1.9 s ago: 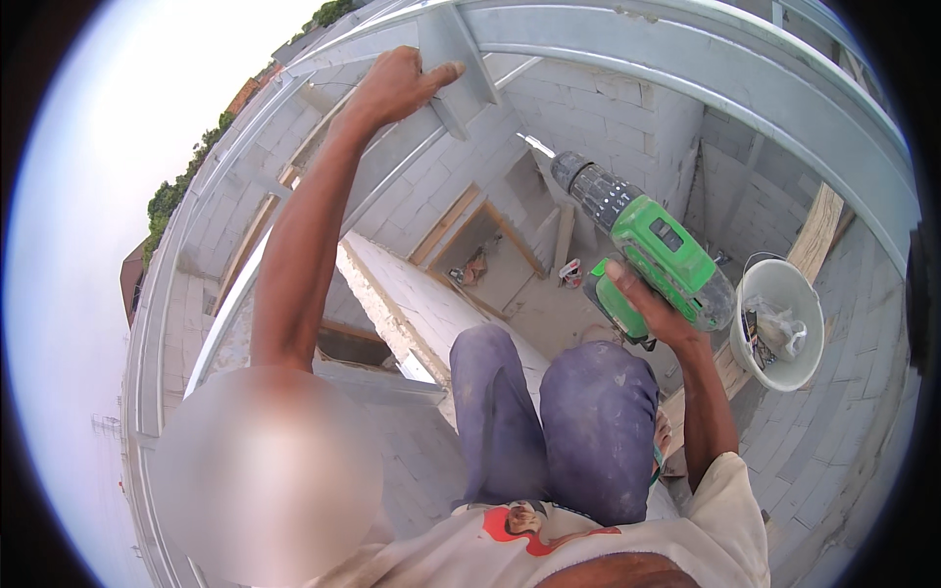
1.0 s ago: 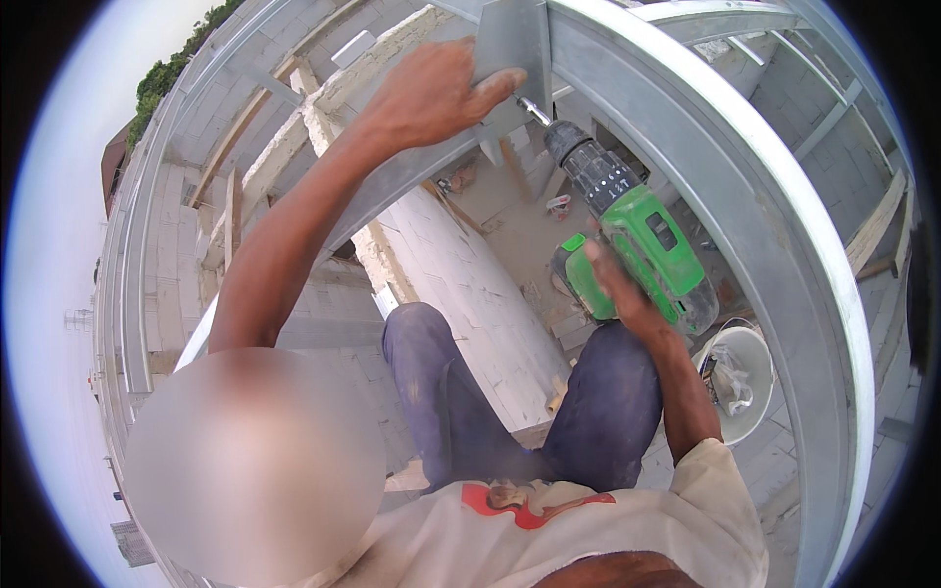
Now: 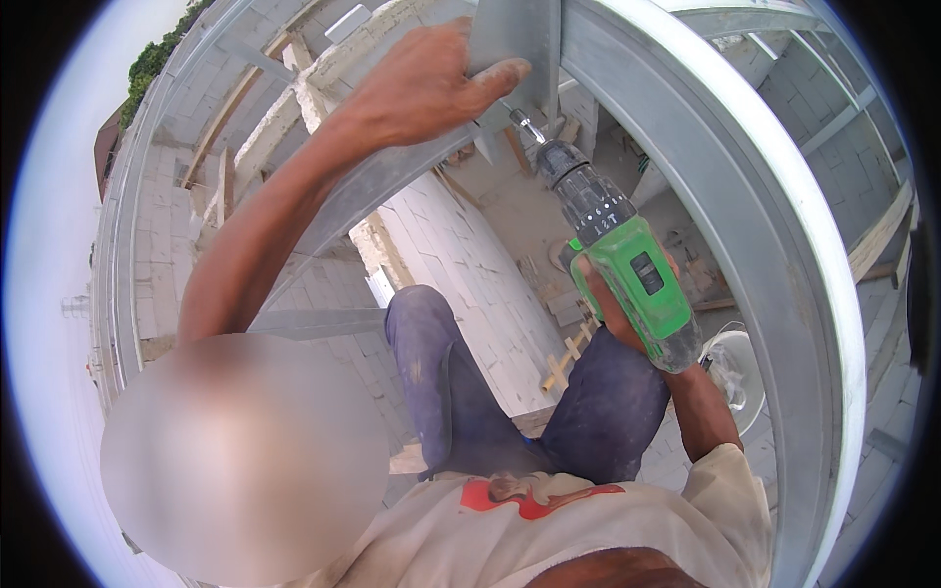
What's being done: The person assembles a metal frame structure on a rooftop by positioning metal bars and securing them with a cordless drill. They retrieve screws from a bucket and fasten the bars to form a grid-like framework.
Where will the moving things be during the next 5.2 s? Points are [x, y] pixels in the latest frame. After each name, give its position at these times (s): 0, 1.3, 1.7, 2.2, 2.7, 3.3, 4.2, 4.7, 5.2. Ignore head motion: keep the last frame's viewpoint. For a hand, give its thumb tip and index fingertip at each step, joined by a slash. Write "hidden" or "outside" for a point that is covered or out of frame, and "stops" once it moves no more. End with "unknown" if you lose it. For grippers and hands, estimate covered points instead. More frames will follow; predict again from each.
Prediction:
green cordless drill: [620, 257] [611, 257] [611, 255] [601, 239] [636, 312] [588, 311] [516, 301] stops
small metal screw: [509, 107] [497, 104] [495, 99] [491, 98] [488, 97] [488, 97] hidden hidden hidden
left hand: [524, 77]/[471, 65] [523, 83]/[482, 57] [526, 81]/[481, 60] [526, 79]/[471, 63] [522, 52]/[447, 31] [554, 383]/[568, 315] [509, 293]/[534, 303] [519, 303]/[541, 314] [518, 301]/[541, 312]
right hand: [587, 275]/[603, 235] [577, 280]/[602, 238] [576, 277]/[605, 223] [565, 254]/[574, 222] [594, 319]/[605, 305] [554, 345]/[578, 310] [721, 397]/[723, 390] [709, 389]/[715, 382] [709, 389]/[716, 385]

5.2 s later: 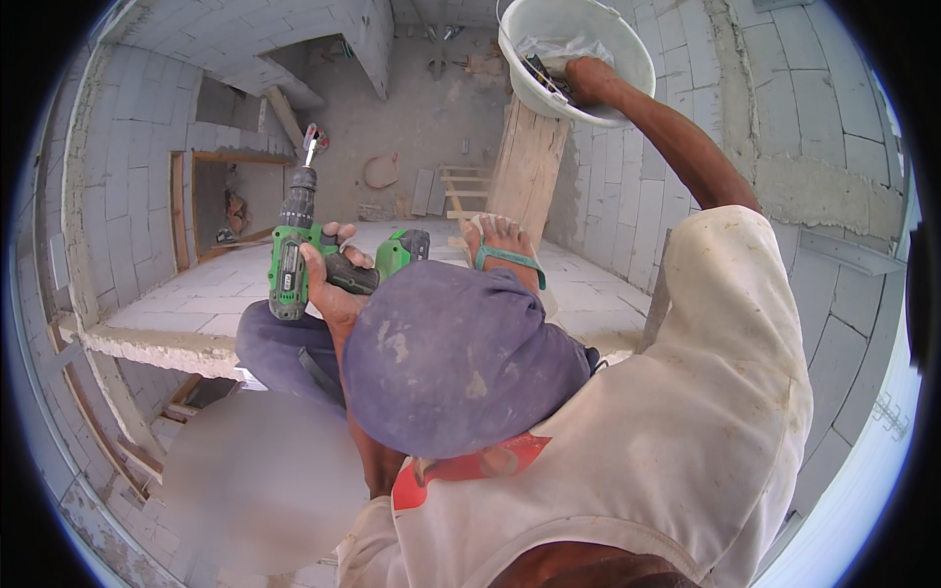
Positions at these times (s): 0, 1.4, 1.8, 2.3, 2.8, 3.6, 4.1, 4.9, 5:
small metal screw: hidden hidden hidden hidden hidden hidden [567, 50] [355, 95] [356, 96]
right hand: [577, 91]/[579, 81] [577, 76]/[578, 78] [585, 63]/[577, 61] [589, 63]/[581, 62] [584, 61]/[575, 60] [572, 78]/[575, 76] [577, 48]/[580, 47] [351, 93]/[369, 90] [352, 96]/[369, 90]

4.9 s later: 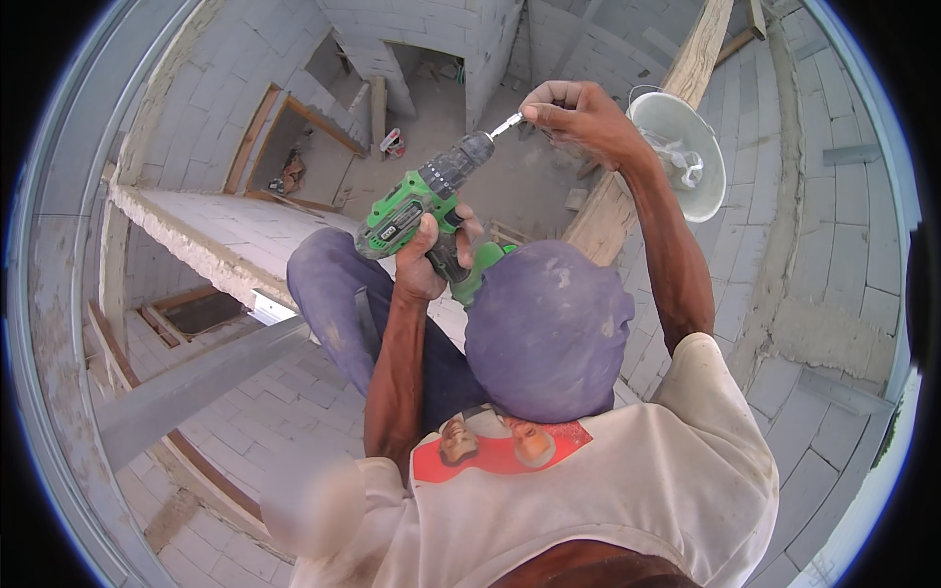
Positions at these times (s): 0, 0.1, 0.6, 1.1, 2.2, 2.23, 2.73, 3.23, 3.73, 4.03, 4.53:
green cordless drill: [419, 209] [419, 209] [417, 209] [411, 202] [405, 56] [398, 45] [392, 131] [363, 115] [351, 96] [360, 100] [358, 102]
small metal screw: [522, 116] [525, 117] [514, 96] [480, 75] outside outside outside outside stops
left hand: [423, 216]/[462, 204] [424, 216]/[464, 208] [418, 222]/[465, 206] [419, 210]/[453, 190] [375, 41]/[471, 51] [375, 29]/[469, 39] [363, 134]/[469, 115] [334, 105]/[468, 110] [334, 77]/[460, 103] [328, 101]/[453, 111] [329, 107]/[450, 109]
right hand: [524, 113]/[530, 118] [526, 115]/[533, 118] [576, 61]/[567, 79] unknown

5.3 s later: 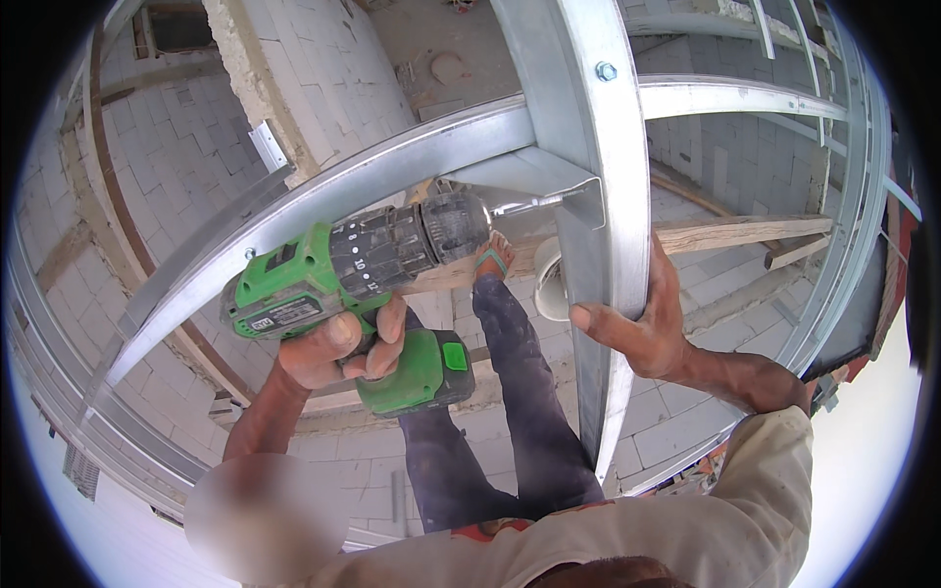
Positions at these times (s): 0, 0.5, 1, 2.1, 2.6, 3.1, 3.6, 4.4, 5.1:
green cordless drill: [335, 279] [337, 282] [331, 285] [344, 290] [354, 292] [351, 339] [330, 489] [331, 528] [327, 529]
small metal screw: [570, 196] [574, 192] [570, 187] [572, 190] [582, 187] [580, 171] stops
left hand: [341, 322]/[394, 314] [346, 320]/[380, 332] [344, 322]/[383, 329] [360, 325]/[395, 331] [373, 327]/[410, 330] [343, 350]/[422, 345] [323, 498]/[398, 493] [320, 544]/[399, 528] [328, 550]/[408, 527]
right hand: [579, 313]/[592, 210] [582, 312]/[596, 207] [582, 313]/[593, 211] [585, 312]/[594, 212] [582, 307]/[594, 212] [591, 267]/[627, 180] [612, 268]/[665, 200] [621, 463]/[578, 424] [550, 484]/[538, 459]

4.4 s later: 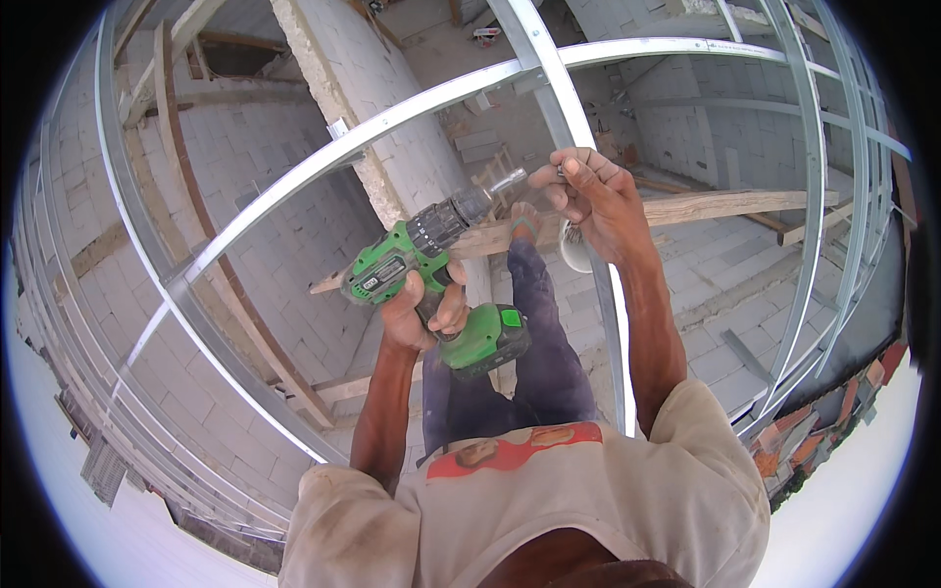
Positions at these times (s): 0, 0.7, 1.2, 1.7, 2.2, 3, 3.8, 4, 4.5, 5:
green cordless drill: [412, 262] [408, 263] [413, 242] [427, 209] [428, 144] [433, 136] [436, 149] [430, 151] [427, 154] [424, 158]
small metal screw: hidden [538, 173] [530, 153] [527, 123] [518, 83] [524, 83] [529, 99] [530, 102] hidden hidden
left hand: [401, 272]/[458, 275] [406, 273]/[465, 276] [417, 253]/[470, 250] [424, 210]/[473, 214] [426, 143]/[467, 155] [438, 141]/[472, 150] [462, 159]/[464, 168] [463, 159]/[464, 165] [461, 171]/[462, 171] [455, 175]/[459, 173]
right hand: [574, 158]/[554, 161] [537, 152]/[537, 175] [540, 141]/[526, 153] [576, 111]/[587, 107] [560, 127]/[564, 121] [559, 131]/[566, 128] stops

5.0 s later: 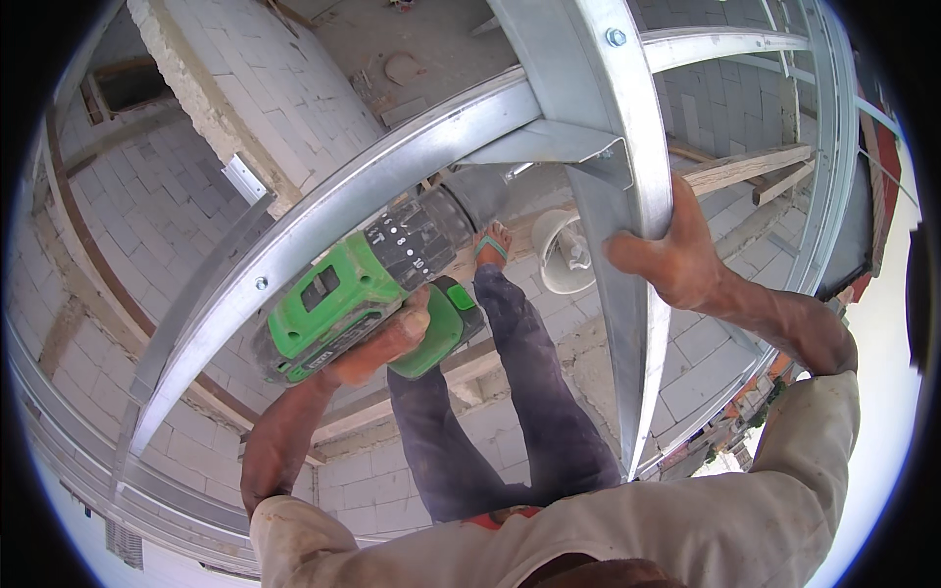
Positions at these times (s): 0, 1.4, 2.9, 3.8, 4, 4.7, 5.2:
green cordless drill: [357, 294] [365, 289] [385, 295] [387, 309] [385, 301] [397, 267] [420, 451]
left hand: [420, 323]/[422, 304] [420, 324]/[422, 305] [428, 321]/[417, 283] [426, 317]/[410, 300] [427, 315]/[416, 294] [455, 289]/[468, 260] [474, 464]/[481, 434]
right hand: [612, 247]/[604, 193] [616, 248]/[603, 185] [615, 251]/[606, 178] [618, 248]/[605, 187] [618, 243]/[606, 178] [607, 222]/[603, 182] [606, 192]/[596, 137]

